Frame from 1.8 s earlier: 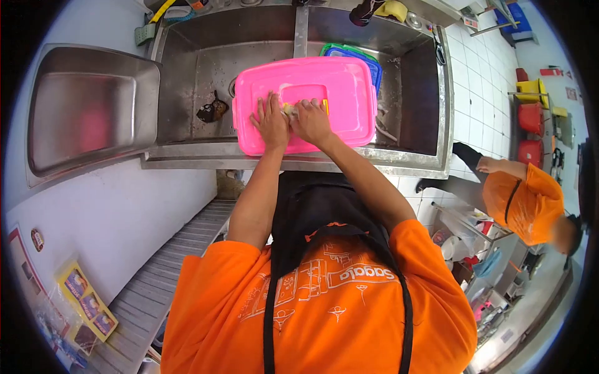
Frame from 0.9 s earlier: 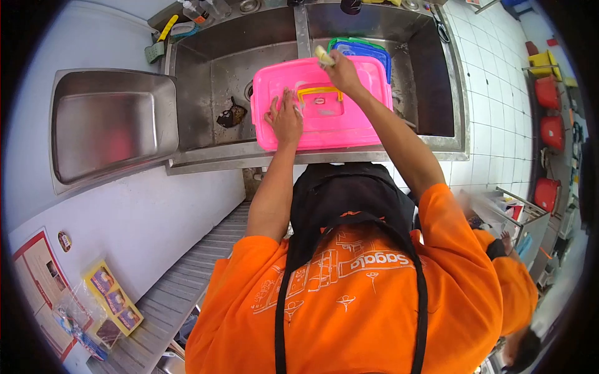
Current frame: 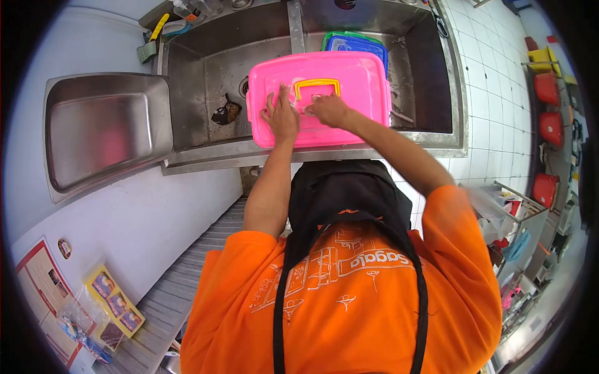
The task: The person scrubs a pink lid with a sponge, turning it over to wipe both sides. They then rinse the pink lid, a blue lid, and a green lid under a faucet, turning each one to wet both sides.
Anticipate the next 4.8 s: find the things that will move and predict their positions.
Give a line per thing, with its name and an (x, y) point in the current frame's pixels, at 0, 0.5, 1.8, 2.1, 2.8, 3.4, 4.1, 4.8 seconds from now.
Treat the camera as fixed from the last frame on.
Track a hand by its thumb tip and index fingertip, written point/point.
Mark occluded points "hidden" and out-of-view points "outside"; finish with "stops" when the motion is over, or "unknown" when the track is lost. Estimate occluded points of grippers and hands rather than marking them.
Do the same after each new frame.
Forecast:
yellow sponge: (307, 109) (299, 105) (353, 85) (364, 65) (371, 122) (378, 71) (375, 99) (370, 128)
left hand: (291, 104)/(285, 85) (292, 102)/(283, 86) (309, 104)/(292, 80) (307, 104)/(293, 81) unknown
right hand: (314, 110)/(312, 108) (303, 106)/(303, 102) (353, 98)/(353, 85) (364, 73)/(366, 66) (375, 125)/(374, 122) (378, 77)/(378, 74) (319, 140)/(320, 136) (370, 137)/(371, 130)

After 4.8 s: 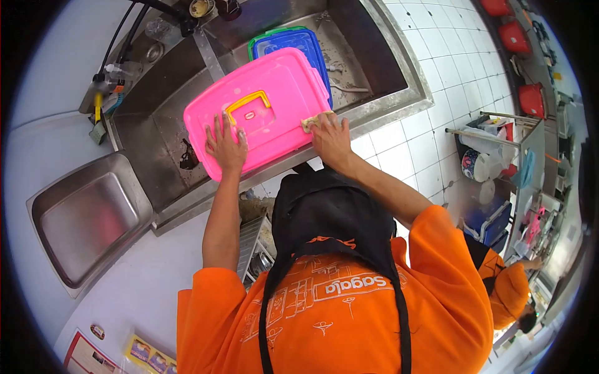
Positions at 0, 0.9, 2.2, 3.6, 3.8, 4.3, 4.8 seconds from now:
pink lid with yellow handle: (256, 112) (254, 109) (245, 106) (252, 108) (254, 107) (258, 107) (258, 110)
yellow sponge: (312, 122) (313, 117) (204, 79) (274, 50) (302, 51) (316, 84) (320, 91)
left hand: (241, 128)/(224, 110) (237, 123)/(221, 107) (230, 121)/(216, 106) (236, 122)/(222, 103) stops
right hand: (315, 132)/(313, 124) (314, 125)/(316, 118) (209, 85)/(205, 80) (274, 49)/(279, 46) (301, 55)/(306, 50) (315, 87)/(321, 81) (319, 92)/(324, 92)

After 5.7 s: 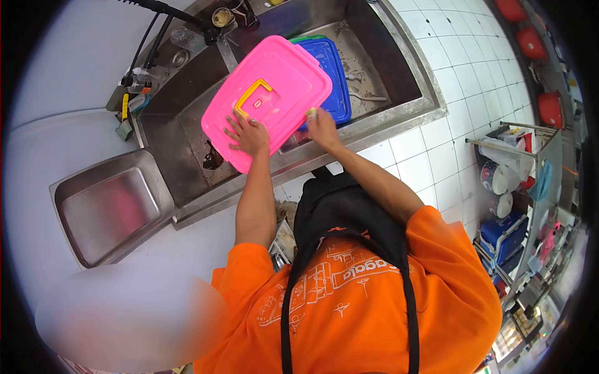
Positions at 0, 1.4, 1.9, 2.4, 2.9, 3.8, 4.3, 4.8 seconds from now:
yellow sponge: (312, 114) (283, 122) (285, 93) (293, 71) (292, 79) (269, 90) (277, 125) (286, 119)
left hand: (251, 119)/(233, 109) (248, 116)/(231, 112) (248, 113)/(230, 112) (250, 113)/(229, 111) (253, 114)/(232, 111) (247, 109)/(225, 108) (244, 110)/(234, 107) (256, 121)/(250, 113)
right hand: (305, 114)/(310, 111) (277, 134)/(276, 130) (282, 101)/(283, 97) (297, 78)/(295, 78) (297, 92)/(293, 81) (278, 101)/(271, 93) (286, 133)/(277, 128) (292, 123)/(287, 118)

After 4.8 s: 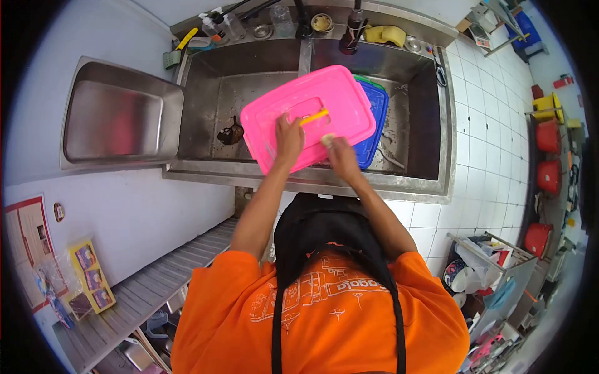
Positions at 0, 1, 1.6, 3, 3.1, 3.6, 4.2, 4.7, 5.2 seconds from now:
pink lid with yellow handle: (308, 118) (309, 131) (306, 131) (300, 123) (298, 122) (302, 123) (333, 140) (315, 137) (303, 136)
yellow sponge: (328, 140) (322, 121) (275, 163) (272, 110) (276, 148) (276, 118) (305, 144) (329, 166) (292, 155)
left hand: (300, 127)/(300, 117) (308, 144)/(298, 130) (250, 129)/(262, 134) (255, 122)/(260, 129) (243, 125)/(258, 131) (254, 116)/(269, 127) (318, 153)/(314, 137) (255, 131)/(244, 109) (253, 152)/(257, 150)
right hand: (331, 147)/(329, 140) (321, 123)/(321, 116) (283, 172)/(276, 169) (272, 117)/(274, 117) (279, 150)/(278, 149) (277, 129)/(275, 120) (370, 89)/(363, 92) (325, 156)/(331, 158) (292, 159)/(293, 148)

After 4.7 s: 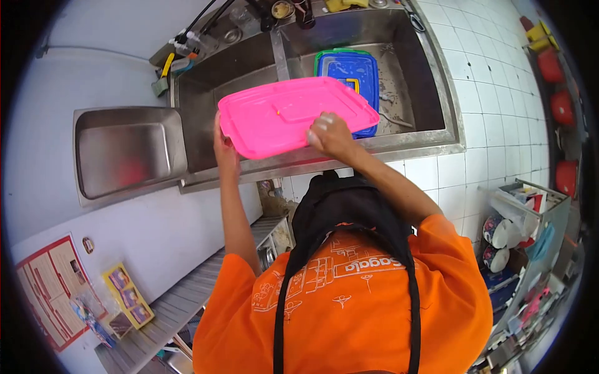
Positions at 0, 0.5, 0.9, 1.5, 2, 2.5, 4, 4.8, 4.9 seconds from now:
pink lid with yellow handle: (296, 114) (293, 118) (297, 113) (302, 111) (299, 105) (298, 102) (305, 104) (314, 107) (316, 107)
yellow sponge: (315, 137) (282, 138) (284, 125) (284, 96) (295, 121) (291, 106) (313, 139) (282, 84) (289, 80)
left hand: (237, 125)/(223, 109) (249, 146)/(254, 144) (258, 147)/(258, 146) (262, 145)/(256, 149) (264, 141)/(258, 144) (264, 138)/(257, 141) (260, 134)/(257, 138) (266, 136)/(268, 136) (269, 132)/(267, 133)
right hand: (308, 129)/(316, 129) (282, 142)/(282, 131) (294, 109)/(294, 93) (288, 102)/(287, 99) (299, 127)/(298, 121) (294, 110)/(292, 106) (323, 144)/(324, 140) (284, 86)/(280, 85) (290, 81)/(286, 80)

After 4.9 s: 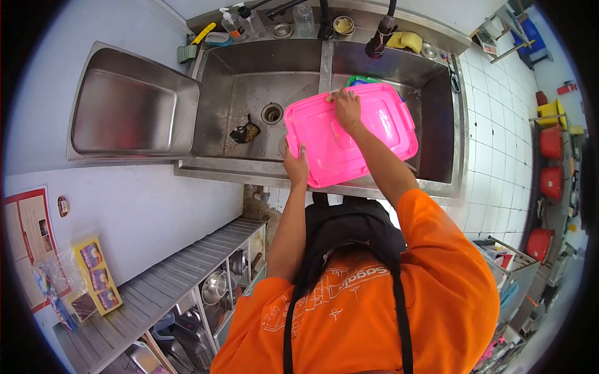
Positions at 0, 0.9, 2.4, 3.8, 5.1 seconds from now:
pink lid with yellow handle: (351, 133) (348, 130) (346, 127) (376, 108) (396, 101)
yellow sponge: (332, 97) (378, 86) (383, 114) (420, 38) (413, 38)
left hand: (298, 142)/(294, 142) (300, 137)/(292, 136) (294, 123)/(285, 118) (332, 92)/(331, 99) (366, 67)/(362, 74)
right hand: (334, 99)/(330, 96) (375, 86)/(376, 82) (378, 122)/(380, 117) (423, 36)/(418, 36) (363, 49)/(359, 49)

